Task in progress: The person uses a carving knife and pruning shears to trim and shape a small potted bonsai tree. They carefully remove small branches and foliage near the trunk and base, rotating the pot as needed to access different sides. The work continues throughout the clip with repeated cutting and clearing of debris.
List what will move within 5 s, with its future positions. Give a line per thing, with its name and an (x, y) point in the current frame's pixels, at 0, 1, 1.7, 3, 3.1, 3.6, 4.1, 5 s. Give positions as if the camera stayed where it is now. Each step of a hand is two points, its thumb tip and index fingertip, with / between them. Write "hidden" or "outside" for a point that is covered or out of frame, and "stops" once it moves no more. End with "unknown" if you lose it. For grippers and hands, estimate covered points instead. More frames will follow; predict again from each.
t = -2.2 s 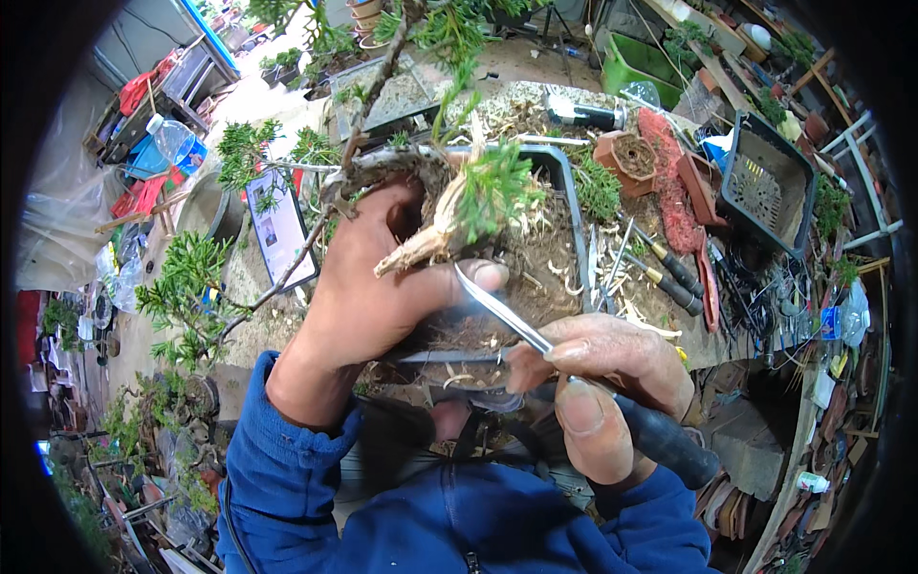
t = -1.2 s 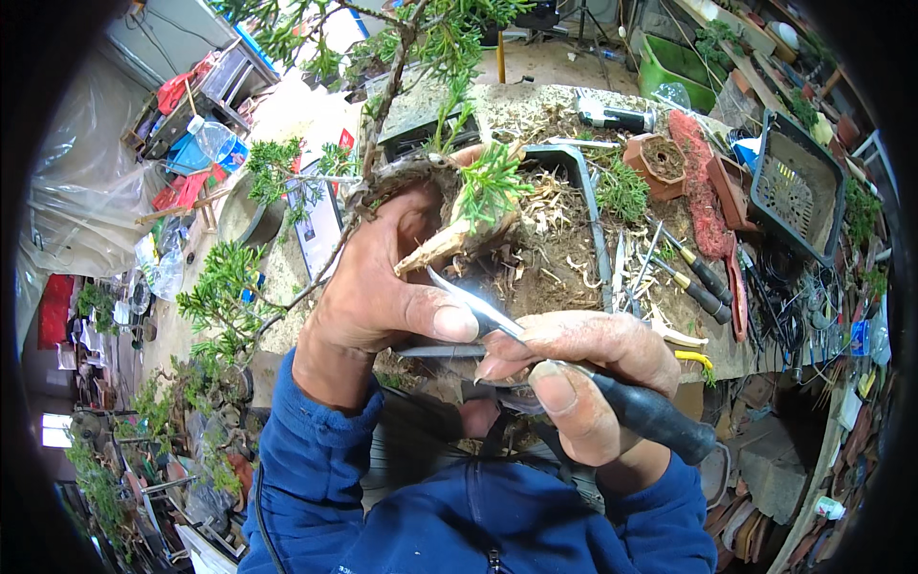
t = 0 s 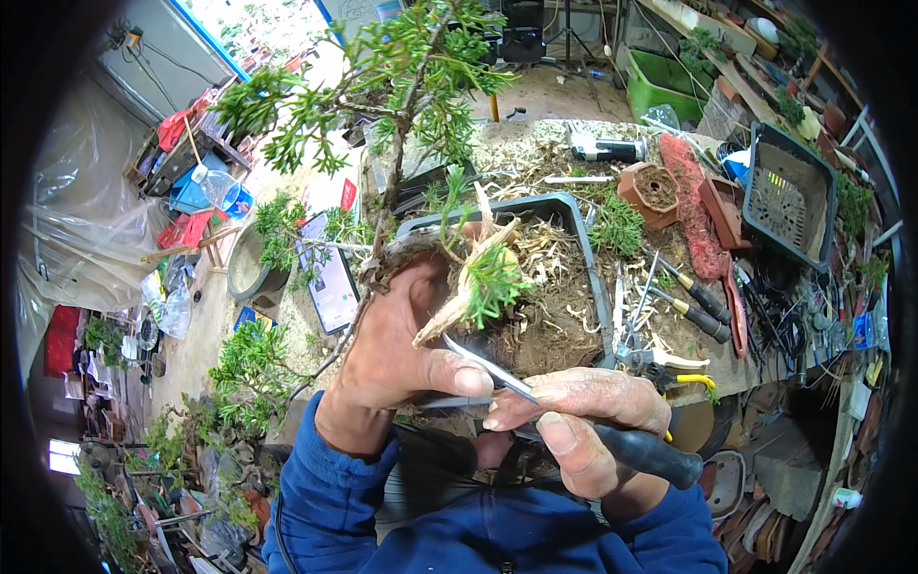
carving knife with black handle: (581, 425) (600, 424) (586, 429) (582, 420) (583, 421) (535, 471) (501, 513) (426, 392)
yellow-handled cutting pliers: (668, 385) (668, 385) (668, 385) (668, 385) (668, 385) (668, 385) (668, 385) (681, 402)
bonsai tree in square plastic pot: (491, 287) (503, 290) (509, 294) (505, 289) (506, 289) (507, 290) (502, 299) (502, 299)
left hand: (499, 385)/(487, 233) (496, 329)/(487, 226) (476, 370)/(488, 218) (503, 341)/(483, 221) (501, 337)/(480, 222) (492, 329)/(488, 232) (521, 539)/(530, 449) (416, 304)/(461, 304)
right hand: (536, 432)/(528, 394) (560, 402)/(546, 390) (532, 419)/(540, 392) (517, 412)/(530, 390) (513, 409)/(533, 390) (503, 422)/(515, 408) (518, 534)/(522, 534) (677, 414)/(674, 372)

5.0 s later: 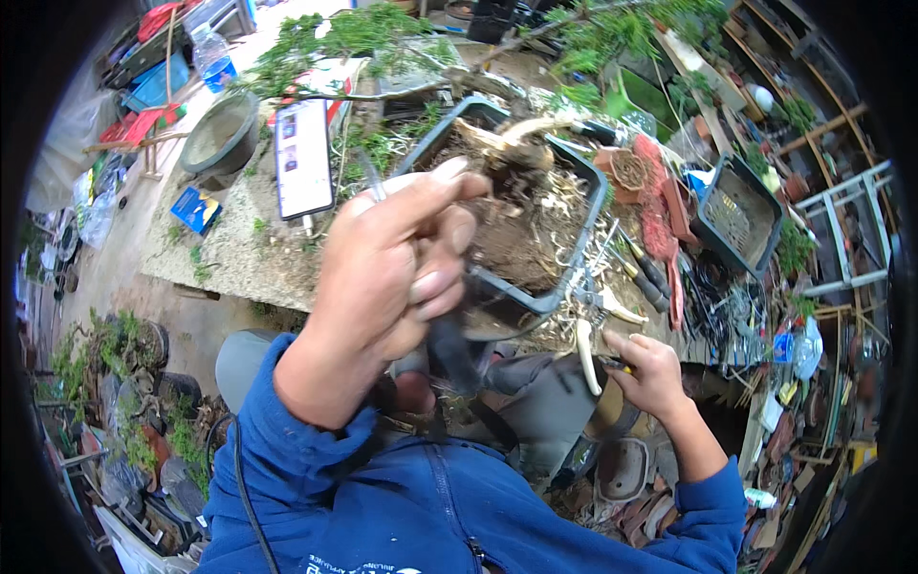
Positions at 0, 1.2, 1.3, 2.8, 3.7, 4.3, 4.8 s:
carving knife with black handle: (416, 273) (447, 249) (446, 247) (424, 208) (424, 206) (426, 233) (427, 228)
yellow-handled cutting pliers: (617, 362) (587, 194) (590, 198) (581, 193) (582, 213) (582, 200) (584, 201)
bonsai tree in square plastic pot: (502, 201) (490, 181) (490, 180) (506, 179) (503, 186) stops
left hand: (440, 171)/(475, 189) (484, 172)/(488, 186) (485, 173)/(489, 186) (478, 114)/(499, 149) (454, 106)/(489, 147) (451, 137)/(489, 154) (454, 144)/(484, 156)
right hand: (613, 371)/(616, 330) (582, 227)/(605, 228) (589, 230)/(611, 228) (574, 214)/(583, 194) (573, 244)/(581, 234) (555, 208)/(608, 249) (578, 229)/(614, 195)

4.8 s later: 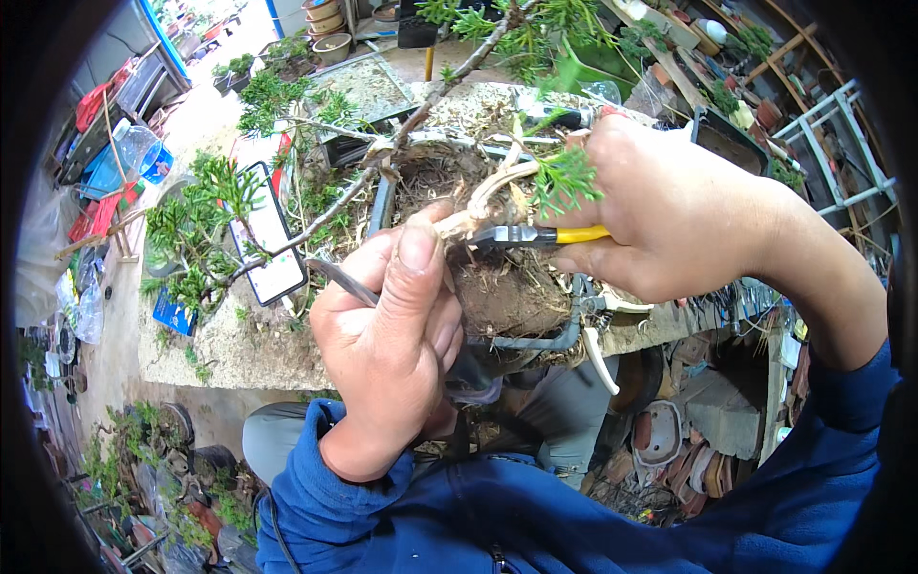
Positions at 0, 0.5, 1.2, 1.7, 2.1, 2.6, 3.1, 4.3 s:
carving knife with black handle: (404, 319) (403, 318) (393, 311) (400, 324) (401, 325) (404, 328) (382, 327) (430, 455)
yellow-handled cutting pliers: (567, 235) (555, 232) (606, 244) (569, 241) (592, 251) (562, 267) (624, 276) (623, 281)
left hand: (407, 225)/(445, 209) (403, 231)/(432, 211) (382, 210)/(434, 203) (409, 217)/(452, 209) (396, 224)/(441, 209) (380, 226)/(430, 207) (360, 239)/(419, 205) (372, 369)/(408, 357)
right hand: (565, 268)/(598, 215) (575, 243)/(579, 224) (612, 278)/(558, 226) (569, 271)/(603, 237) (590, 272)/(593, 244) (553, 277)/(585, 307) (616, 302)/(593, 257) (478, 479)/(469, 457)

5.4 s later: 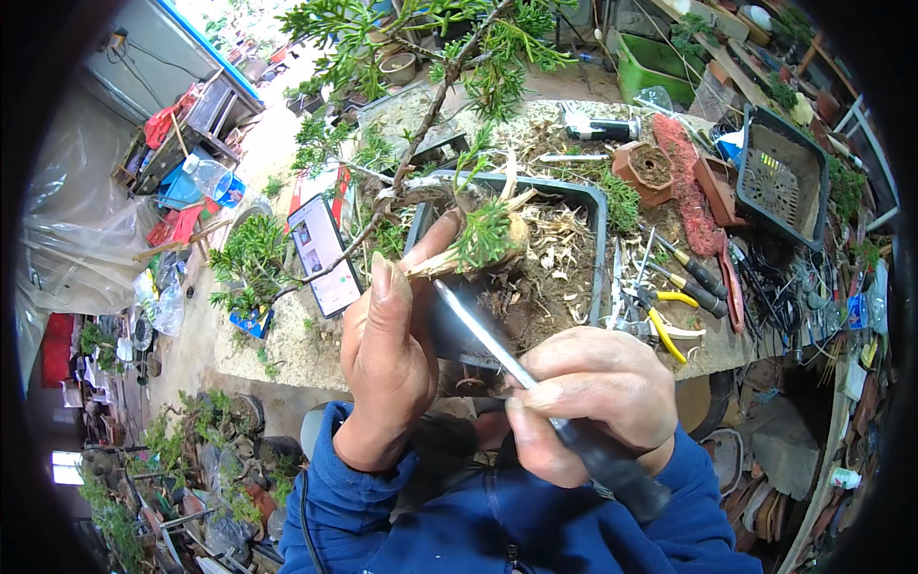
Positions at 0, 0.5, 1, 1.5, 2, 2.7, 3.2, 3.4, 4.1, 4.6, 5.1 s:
carving knife with black handle: (552, 409) (550, 399) (560, 394) (538, 425) (542, 421) (569, 384) (538, 410) (539, 409) (557, 437) (575, 436) (364, 386)
bonsai tree in square plastic pot: (502, 265) (504, 266) (504, 270) (503, 270) (482, 253) (496, 254) (501, 265) (505, 258) (505, 263) stops
left hand: (364, 264)/(440, 219) (359, 264)/(442, 223) (405, 248)/(445, 220) (396, 243)/(444, 219) (425, 238)/(459, 224) (479, 249)/(453, 224) (489, 240)/(462, 230) (504, 240)/(468, 234) (527, 260)/(492, 257) (514, 282)/(454, 237) (320, 305)/(358, 319)
right hand: (510, 413)/(532, 387) (508, 390)/(520, 363) (516, 381)/(516, 363) (494, 386)/(480, 376) (452, 375)/(442, 359) (492, 346)/(472, 344) (488, 361)/(481, 356) (504, 368)/(501, 370) (533, 392)/(521, 399) (553, 455)/(568, 464) (636, 355)/(650, 321)

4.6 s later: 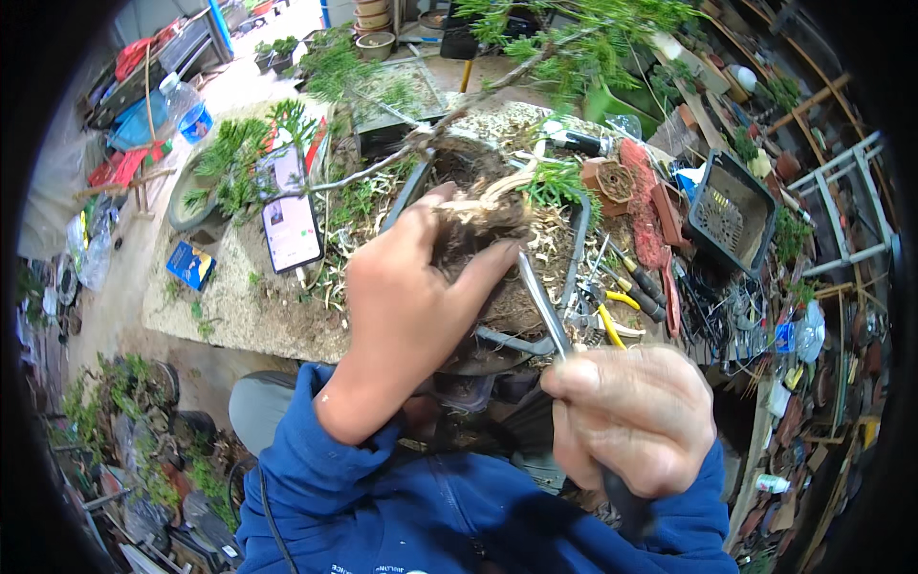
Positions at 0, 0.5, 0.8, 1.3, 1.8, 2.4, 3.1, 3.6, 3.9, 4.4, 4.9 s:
carving knife with black handle: (581, 387) (328, 345) (319, 305) (380, 357) (425, 409) (388, 309) (403, 304) (408, 302) (407, 303) (416, 297) (400, 370)
yellow-handled cutting pliers: (610, 306) (610, 306) (603, 290) (640, 337) (491, 430) (516, 304) (508, 302) (530, 294) (499, 309) (523, 316) (610, 392)
bonsai tree in square plastic pot: (485, 237) (480, 237) (480, 242) (483, 243) (500, 254) (503, 247) (508, 252) (511, 245) (503, 246) stops
left hand: (502, 253)/(449, 201) (294, 248)/(332, 270) (366, 272)/(359, 251) (420, 318)/(410, 296) (487, 407)/(497, 385) (435, 234)/(444, 203) (458, 223)/(457, 219) (456, 229)/(456, 219) (452, 236)/(446, 230) (459, 231)/(452, 220) (441, 302)/(435, 276)
right hand: (555, 410)/(581, 411) (589, 342)/(604, 313) (598, 311)/(603, 311) (660, 373)/(620, 348) (504, 438)/(463, 427) (491, 335)/(521, 258) (487, 329)/(510, 246) (559, 328)/(502, 263) (503, 353)/(480, 260) (551, 348)/(505, 266) (590, 444)/(571, 355)

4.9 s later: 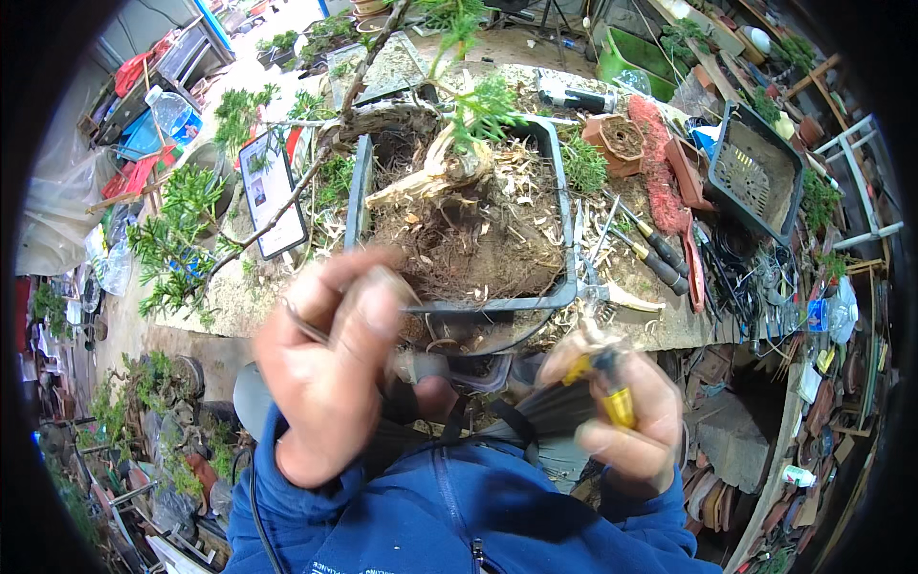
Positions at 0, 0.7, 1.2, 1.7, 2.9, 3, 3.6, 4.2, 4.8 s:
carving knife with black handle: (351, 352) (326, 302) (343, 282) (324, 262) (608, 353) (608, 355) (675, 213) (589, 326) (556, 306)
yellow-handled cutting pliers: (605, 380) (543, 176) (517, 174) (638, 236) (625, 255) stops
bonsai tree in square plastic pot: (459, 208) (452, 210) (443, 208) (458, 210) (461, 217) (461, 217) (457, 229) (482, 233) (487, 216)
left hand: (386, 275)/(394, 247) (391, 218)/(383, 179) (397, 199)/(401, 179) (370, 180)/(388, 164) (409, 219)/(392, 137) (418, 211)/(407, 129) (466, 236)/(444, 162) (459, 235)/(452, 140) (461, 290)/(424, 119)
right hand: (580, 442)/(560, 334) (572, 218)/(523, 174) (553, 237)/(525, 196) (651, 250)/(623, 207) (636, 421)/(630, 342) (643, 411)/(632, 341) (732, 239)/(676, 183) (608, 330)/(584, 304) (556, 306)/(531, 283)

